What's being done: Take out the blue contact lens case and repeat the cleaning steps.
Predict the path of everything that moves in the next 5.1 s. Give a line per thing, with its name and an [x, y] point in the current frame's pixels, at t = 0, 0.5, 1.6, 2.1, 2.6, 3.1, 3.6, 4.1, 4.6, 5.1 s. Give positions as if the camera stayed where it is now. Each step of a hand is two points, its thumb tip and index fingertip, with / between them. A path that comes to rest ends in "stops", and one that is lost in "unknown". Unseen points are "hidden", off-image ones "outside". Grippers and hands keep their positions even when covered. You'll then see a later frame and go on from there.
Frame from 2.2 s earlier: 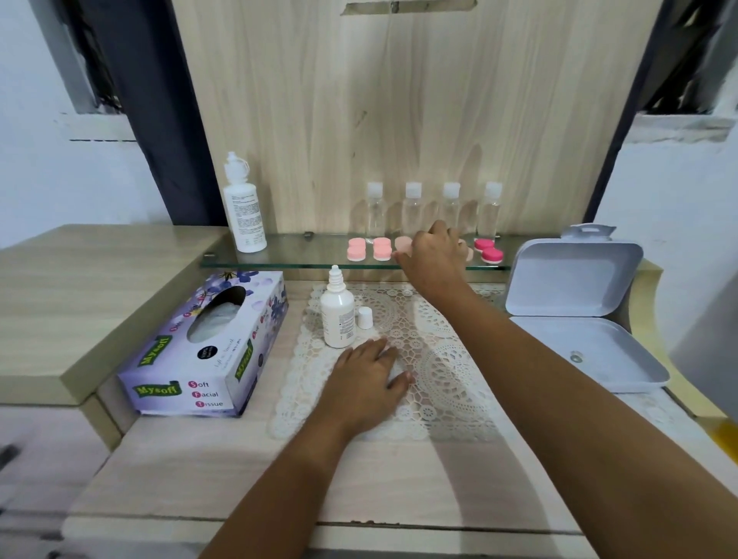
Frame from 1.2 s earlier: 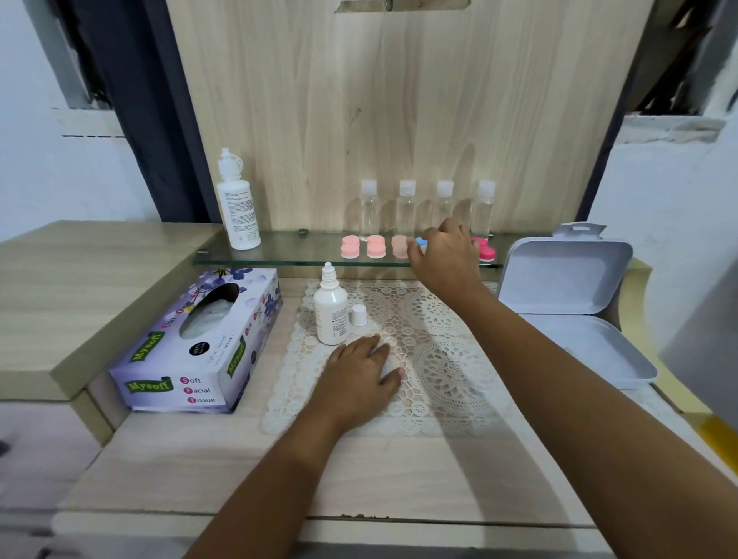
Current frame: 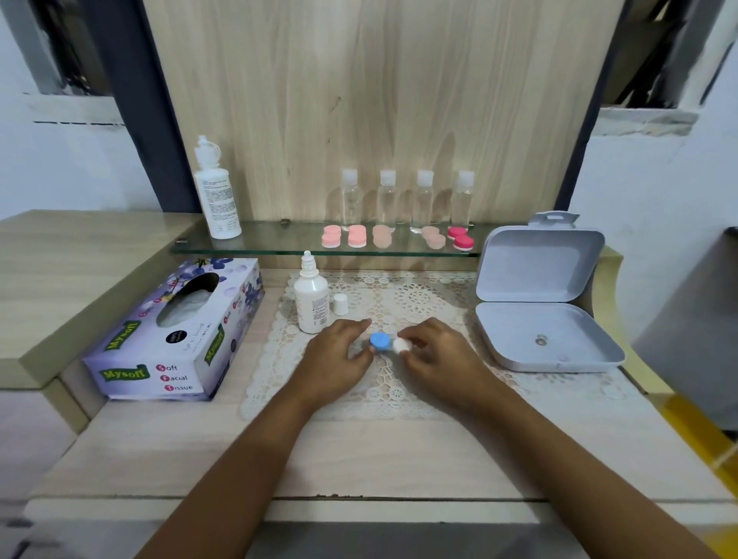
left hand: [379, 346]/[371, 322] [389, 359]/[386, 347] [388, 358]/[379, 352] [386, 362]/[379, 351] [389, 362]/[374, 350] [384, 360]/[381, 347] [392, 366]/[387, 326] [378, 336]/[381, 313] [372, 331]/[388, 305] [387, 360]/[382, 352]
right hand: [398, 347]/[392, 340] [392, 355]/[391, 345] [393, 360]/[392, 349] stops

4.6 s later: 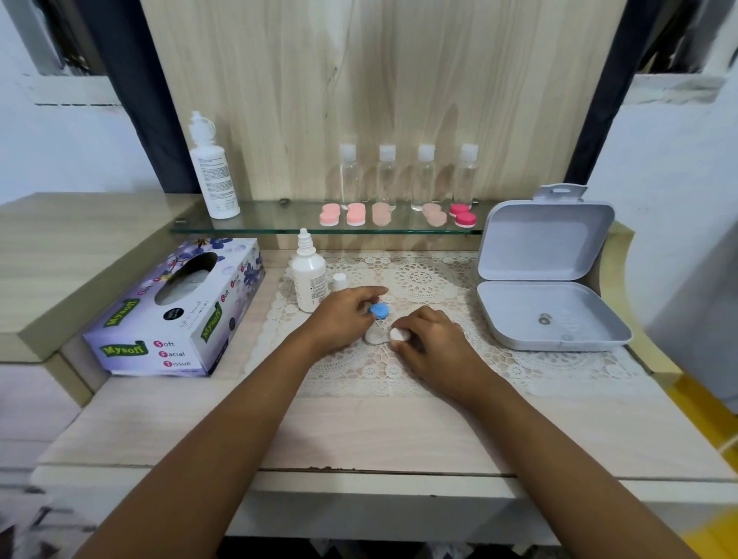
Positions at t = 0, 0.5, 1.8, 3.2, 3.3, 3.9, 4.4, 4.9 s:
translucent contact lens case base: [387, 337] [386, 336] [387, 337] [387, 339] [386, 339] [387, 338] [422, 312] [520, 291]
white lens case cap: [399, 334] [399, 334] [400, 335] [404, 310] stops
left hand: [371, 310]/[387, 284] [385, 339]/[380, 331] [383, 341]/[381, 327] [382, 340]/[382, 327] [383, 341]/[382, 328] [382, 341]/[383, 327] [383, 336]/[364, 303] [382, 336]/[364, 306]
right hand: [392, 339]/[390, 332] [390, 340]/[387, 329] [395, 342]/[386, 317] [404, 312]/[410, 306] [402, 312]/[405, 304] [392, 344]/[395, 322] [428, 322]/[434, 304] [530, 302]/[537, 289]

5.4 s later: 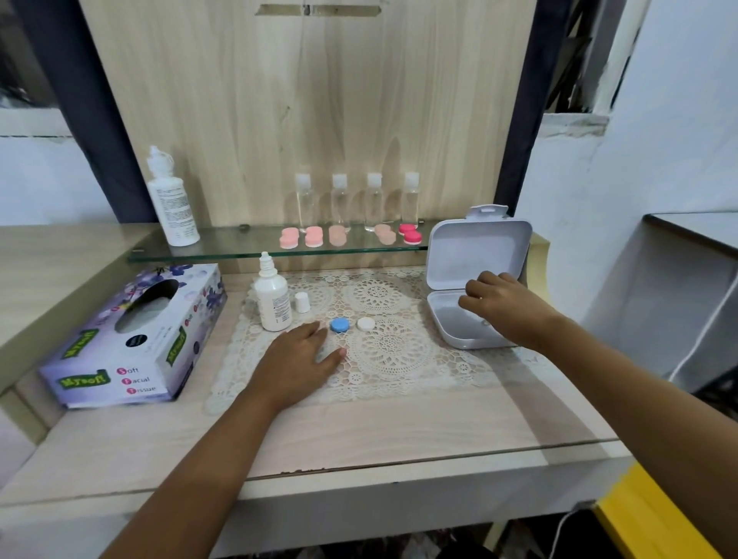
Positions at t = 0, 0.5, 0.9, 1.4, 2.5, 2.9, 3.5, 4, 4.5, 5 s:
translucent contact lens case base: [450, 290] [438, 283] [358, 336] [354, 342] stops
white facial tissue: hidden hidden hidden hidden hidden hidden [163, 300] [170, 286] [197, 275] [320, 353]
left hand: [343, 346]/[326, 321] [343, 346]/[326, 322] [327, 336]/[324, 319] [322, 313]/[328, 307] [152, 314]/[166, 316] [155, 308]/[156, 312] [144, 298]/[150, 308] [180, 292]/[178, 277] [204, 251]/[203, 255] [329, 329]/[339, 326]
right hand: [515, 325]/[487, 314] [446, 295]/[451, 277] [366, 335]/[368, 323] [361, 347]/[364, 333] [364, 350]/[365, 334] stops

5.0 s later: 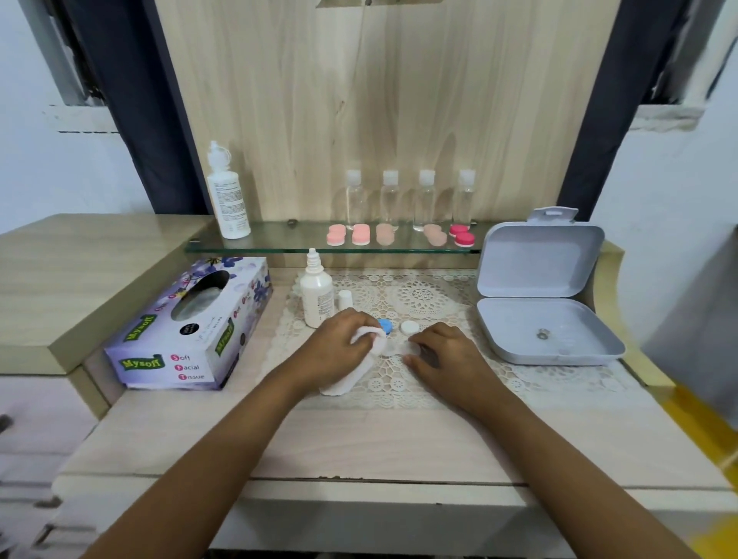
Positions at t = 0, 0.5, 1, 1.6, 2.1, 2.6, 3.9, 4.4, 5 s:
white facial tissue: [361, 355] [376, 357] [377, 349] [378, 351] [379, 352] [379, 354] [411, 343] [434, 373] [426, 376]
left hand: [371, 331]/[382, 329] [388, 340]/[387, 340] [383, 355]/[388, 350] [385, 357]/[388, 352] [384, 356]/[389, 347] [370, 364]/[382, 352] [403, 312]/[413, 313] [392, 344]/[392, 336] [395, 346]/[394, 337]
right hand: [405, 357]/[408, 343] [404, 355]/[408, 348] [405, 355]/[408, 350] [405, 355]/[408, 349] [406, 356]/[406, 347] [404, 353]/[406, 349] [435, 316]/[433, 316] [425, 338]/[427, 335] [408, 346]/[414, 348]

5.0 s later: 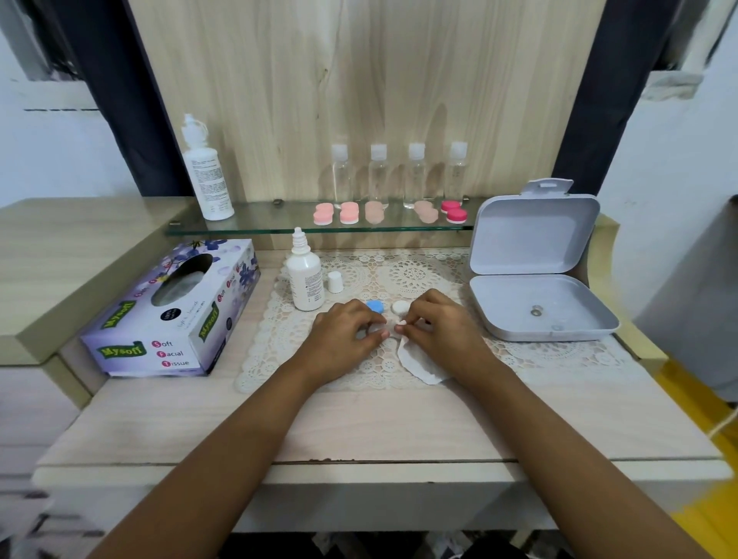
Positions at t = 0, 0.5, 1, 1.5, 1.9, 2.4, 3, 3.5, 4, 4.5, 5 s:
white facial tissue: [419, 356] [416, 357] [415, 356] [421, 355] [420, 354] [420, 357] [418, 341] [413, 335] [415, 334] [405, 332] [417, 338]
left hand: [387, 326]/[386, 318] [386, 327]/[387, 318] [386, 328]/[387, 320] [386, 329]/[387, 321] [385, 329]/[387, 322] [385, 329]/[386, 321] [375, 306]/[376, 335] [390, 330]/[392, 311] [393, 335]/[394, 312] [386, 330]/[391, 312] [383, 327]/[386, 301]
right hand: [400, 326]/[407, 328] [405, 337]/[399, 331] [401, 332]/[400, 333] [408, 326]/[397, 325] [402, 322]/[400, 329] [406, 327]/[396, 326] [404, 306]/[402, 313] [407, 301]/[401, 297] [408, 303]/[403, 310] [409, 311]/[403, 300] [416, 313]/[406, 312]

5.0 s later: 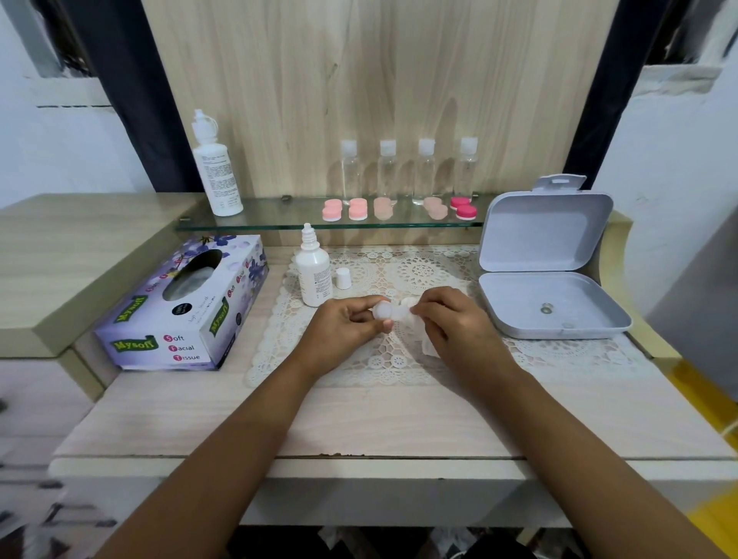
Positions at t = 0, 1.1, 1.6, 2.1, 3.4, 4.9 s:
white facial tissue: [426, 334] [384, 316] [417, 324] [427, 332] [422, 332] outside
left hand: [392, 323]/[394, 297] [389, 328]/[400, 297] [391, 322]/[392, 295] [390, 321]/[388, 294] [384, 330]/[370, 306] outside
right hand: [425, 310]/[415, 308] [401, 322]/[396, 323] [424, 312]/[422, 317] [433, 310]/[424, 308] [437, 324]/[431, 325] [1, 486]/outside

